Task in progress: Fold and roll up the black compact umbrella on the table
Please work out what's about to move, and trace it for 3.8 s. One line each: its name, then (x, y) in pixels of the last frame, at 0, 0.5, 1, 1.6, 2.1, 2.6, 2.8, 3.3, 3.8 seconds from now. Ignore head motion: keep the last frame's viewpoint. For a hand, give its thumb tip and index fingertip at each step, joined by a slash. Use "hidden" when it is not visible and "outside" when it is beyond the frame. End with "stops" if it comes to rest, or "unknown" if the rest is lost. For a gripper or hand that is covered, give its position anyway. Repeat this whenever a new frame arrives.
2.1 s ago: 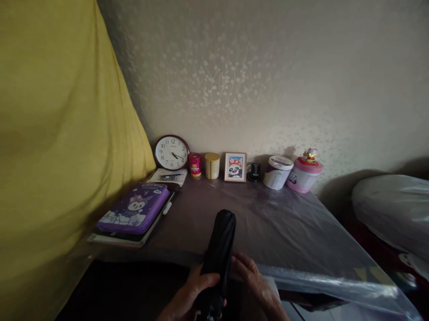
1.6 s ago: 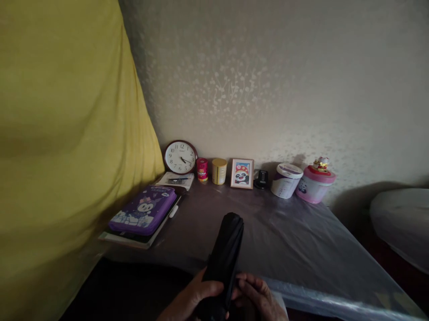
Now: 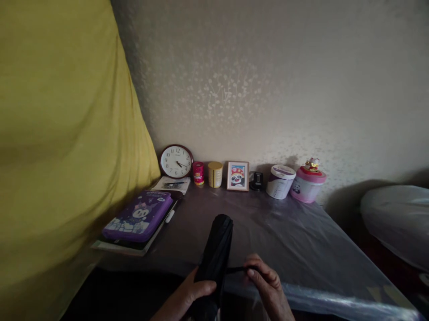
black compact umbrella: (214, 265) (213, 268) (219, 272) (221, 275) (220, 274) (223, 282) (223, 280) (216, 269) (215, 264)
left hand: (216, 279)/(220, 273) (218, 279)/(219, 267) (223, 299)/(222, 256) (222, 302)/(216, 259) (226, 300)/(225, 271) unknown
right hand: (248, 271)/(245, 271) (252, 273)/(248, 278) (229, 276)/(219, 278) (219, 275)/(212, 272) (231, 259)/(240, 243) (234, 230)/(235, 232) (235, 228)/(236, 230) (227, 246)/(224, 238) (214, 256)/(210, 257)

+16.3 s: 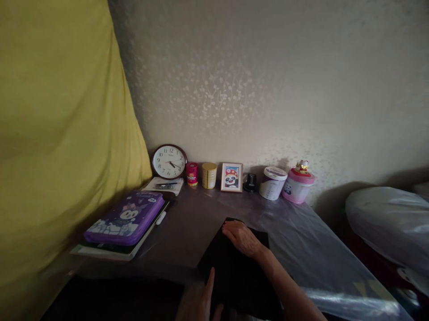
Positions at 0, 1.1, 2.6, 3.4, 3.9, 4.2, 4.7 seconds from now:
right hand: (224, 230)/(221, 230) (264, 256)/(253, 256) (216, 236)/(211, 236) (229, 246)/(223, 244) (231, 224)/(226, 220) (219, 242)/(215, 243) (251, 230)/(245, 225)

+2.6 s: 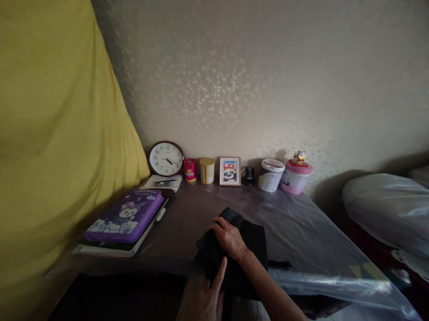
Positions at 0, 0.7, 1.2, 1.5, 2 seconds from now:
left hand: (215, 290)/(223, 261) (217, 290)/(217, 263) (216, 289)/(213, 263) stops
right hand: (216, 229)/(210, 229) (228, 238)/(223, 237) (230, 217)/(225, 214) (218, 235)/(215, 236) (250, 222)/(243, 218)

